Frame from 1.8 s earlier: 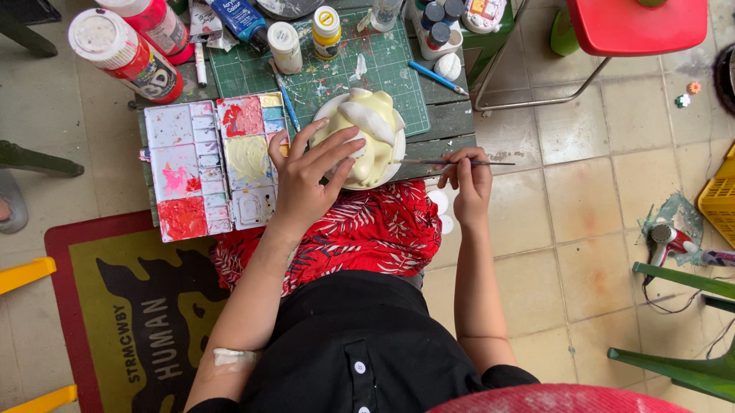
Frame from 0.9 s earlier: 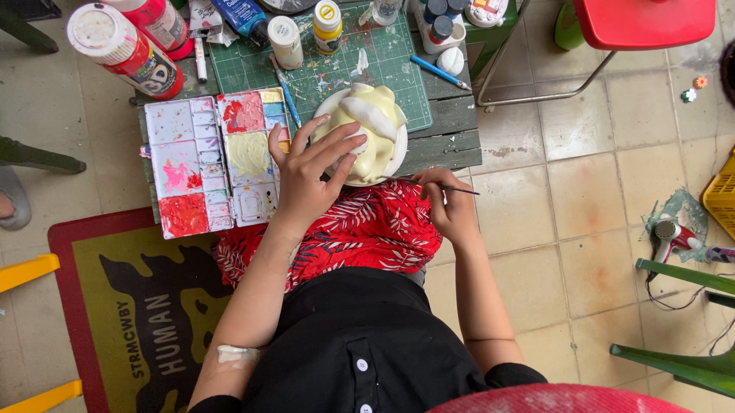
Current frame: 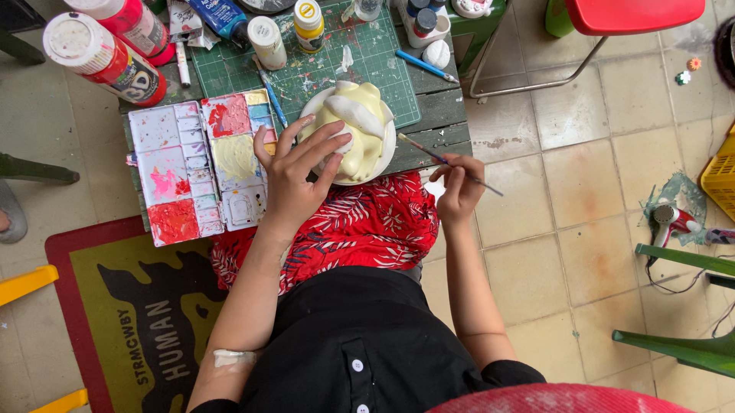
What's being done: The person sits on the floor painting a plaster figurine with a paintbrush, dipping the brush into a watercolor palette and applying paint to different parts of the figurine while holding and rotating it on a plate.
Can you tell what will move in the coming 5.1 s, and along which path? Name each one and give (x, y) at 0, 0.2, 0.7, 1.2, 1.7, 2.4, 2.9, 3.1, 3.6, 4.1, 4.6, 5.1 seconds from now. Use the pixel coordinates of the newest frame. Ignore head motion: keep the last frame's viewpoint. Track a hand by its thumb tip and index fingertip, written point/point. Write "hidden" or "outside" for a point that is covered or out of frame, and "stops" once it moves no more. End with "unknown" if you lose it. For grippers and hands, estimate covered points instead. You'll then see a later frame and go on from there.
pale yellow plaster figurine: (353, 130) (353, 130) (352, 131) (352, 130) (352, 130) (369, 120) stops
thin dark-handled paintbrush: (450, 164) (417, 182) (398, 214) (398, 207) (451, 156) (460, 151) (444, 148) (463, 120) (359, 204) (302, 161) (284, 151) (290, 159)
round white plate: (348, 135) (348, 135) (348, 135) (348, 135) (347, 136) (364, 125) stops
left hand: (341, 155)/(348, 140) (341, 155)/(347, 140) (339, 155)/(345, 140) (342, 156)/(345, 140) (353, 157)/(335, 124) (342, 130)/(358, 94) (354, 119)/(359, 89) (353, 117)/(359, 89) (228, 153)/(216, 127) (206, 192)/(190, 179) (203, 190)/(183, 178) (206, 191)/(190, 178)
right hand: (459, 163)/(455, 159) (422, 183)/(420, 183) (398, 204)/(396, 205) (405, 208)/(403, 212) (458, 158)/(455, 154) (465, 150)/(460, 146) (450, 142)/(441, 144) (467, 117)/(457, 117) (357, 199)/(356, 198) (295, 162)/(297, 159) (282, 154)/(285, 154) (286, 161)/(292, 161)

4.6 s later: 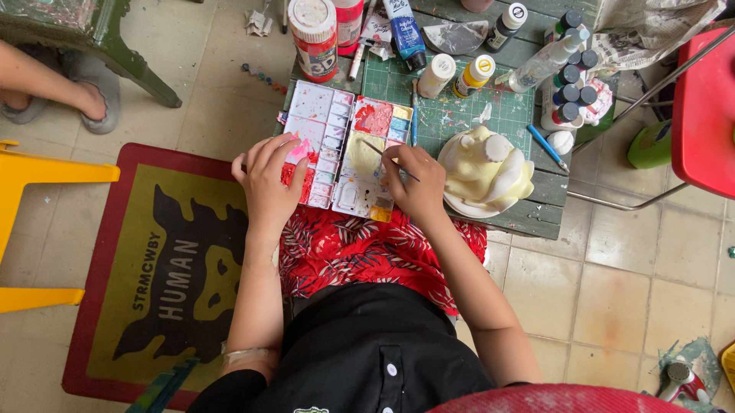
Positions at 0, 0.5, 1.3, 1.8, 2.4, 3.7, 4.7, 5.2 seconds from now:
thin dark-handled paintbrush: (389, 159) (392, 169) (454, 207) (563, 220) (537, 190) (523, 209) (565, 187) (563, 181)
left hand: (306, 161)/(296, 144) (308, 163)/(301, 146) (328, 153)/(322, 134) (454, 175)/(476, 146) (443, 173)/(466, 144) stops
right hand: (386, 161)/(389, 162) (389, 169)/(393, 171) (466, 206)/(458, 203) (564, 214)/(557, 214) (554, 181)/(543, 186) (520, 201)/(516, 204) (569, 183)/(560, 184) (569, 174)/(558, 177)

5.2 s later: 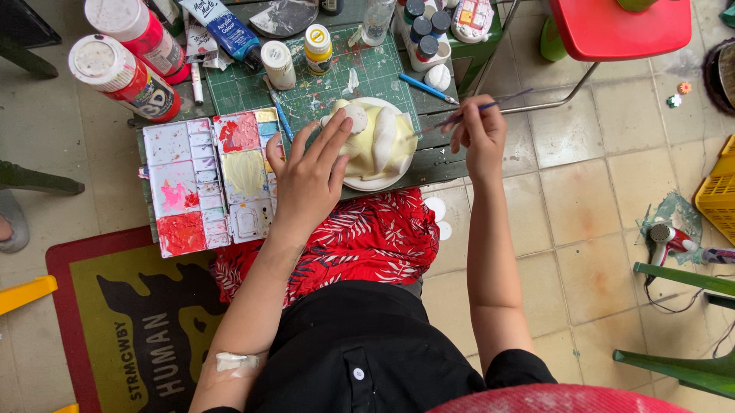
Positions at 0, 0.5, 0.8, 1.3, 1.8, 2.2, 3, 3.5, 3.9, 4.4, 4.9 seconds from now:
thin dark-handled paintbrush: (467, 114) (449, 143) (452, 131) (443, 170) (452, 168) (483, 140) (467, 143) (483, 138) (476, 148) (476, 160) (459, 163)
right hand: (470, 104)/(461, 111) (443, 136)/(438, 138) (456, 119)/(449, 125) (441, 158)/(433, 161) (448, 157)/(445, 160) (475, 131)/(466, 134) (469, 133)/(460, 138) (487, 128)/(476, 132) (482, 142)/(474, 142) (472, 156)/(465, 155) (464, 158)/(456, 158)

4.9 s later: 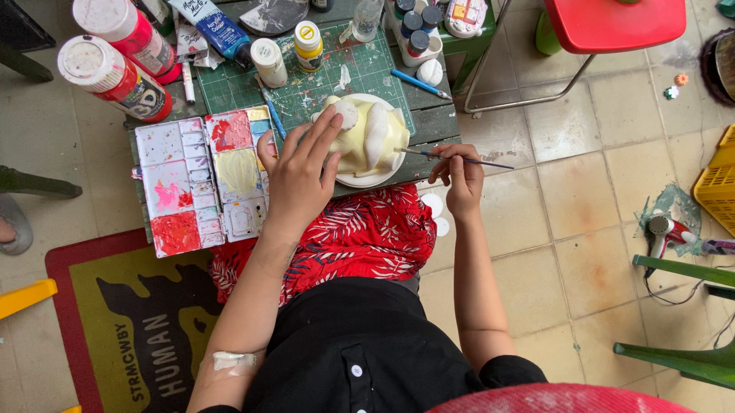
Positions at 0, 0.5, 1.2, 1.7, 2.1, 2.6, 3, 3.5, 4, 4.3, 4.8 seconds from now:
pale yellow plaster figurine: (366, 135) (365, 135) (366, 136) (363, 136) (363, 136) (365, 149) stops
thin dark-handled paintbrush: (454, 158) (479, 142) (460, 181) (462, 157) (450, 157) (469, 179) (446, 169) (463, 156) (456, 145) (454, 147) (488, 154)
round white plate: (361, 141) (361, 141) (361, 141) (361, 141) (361, 141) (364, 154) stops
left hand: (338, 156)/(337, 118) (337, 154)/(336, 116) (337, 155)/(336, 117) (339, 144)/(335, 115) (358, 132)/(343, 98) (353, 143)/(345, 110) (357, 144)/(353, 110) stops
right hand: (459, 153)/(451, 153) (480, 135)/(470, 134) (457, 169)/(450, 166) (459, 150)/(451, 152) (450, 150)/(443, 153) (470, 174)/(459, 174) (445, 162)/(436, 163) (461, 149)/(450, 153) (452, 136)/(443, 141) (449, 139)/(441, 145) (491, 146)/(479, 150)

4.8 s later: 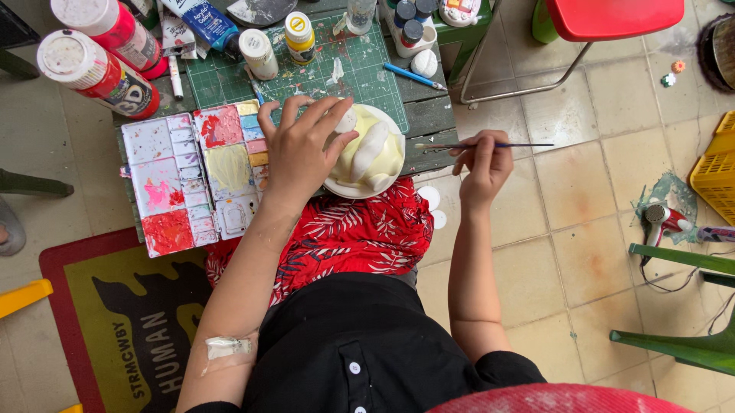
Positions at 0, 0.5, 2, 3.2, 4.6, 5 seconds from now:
pale yellow plaster figurine: (363, 146) (358, 144) (354, 144) (356, 144) (355, 136) (346, 119)
thin dark-handled paintbrush: (485, 146) (464, 165) (427, 181) (374, 214) (468, 176) (440, 160)
left hand: (355, 137)/(349, 102) (348, 132)/(345, 98) (346, 130)/(343, 97) (348, 130)/(344, 97) (344, 108)/(339, 77) (327, 80)/(324, 55)
right hand: (487, 138)/(475, 142) (466, 158)/(457, 156) (418, 173)/(416, 172) (377, 207)/(376, 206) (470, 168)/(463, 169) (431, 153)/(427, 155)

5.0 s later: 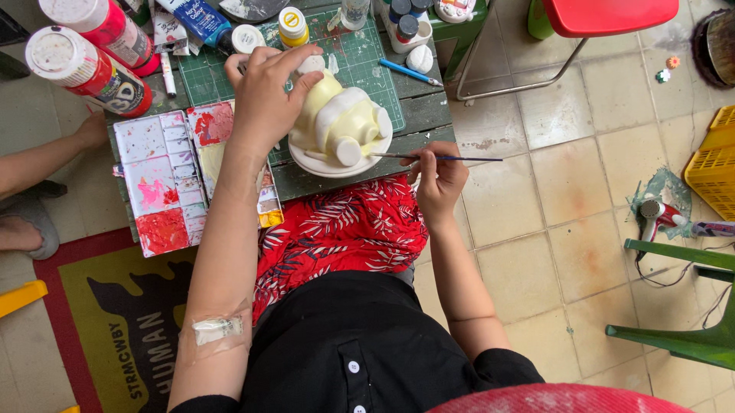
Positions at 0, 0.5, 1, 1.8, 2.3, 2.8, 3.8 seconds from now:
thin dark-handled paintbrush: (436, 157) (438, 147) (455, 153) (400, 167) (431, 156) (434, 156) hidden
left hand: (322, 77)/(318, 52) (317, 73)/(314, 49) (319, 77)/(314, 50) (338, 93)/(331, 64) (339, 93)/(332, 65) (340, 94)/(333, 65) (319, 77)/(316, 49)
right hand: (427, 150)/(423, 152) (421, 135)/(416, 140) (455, 148)/(448, 145) (390, 154)/(385, 145) (404, 146)/(408, 139) (410, 146)/(413, 143) (399, 212)/(406, 208)

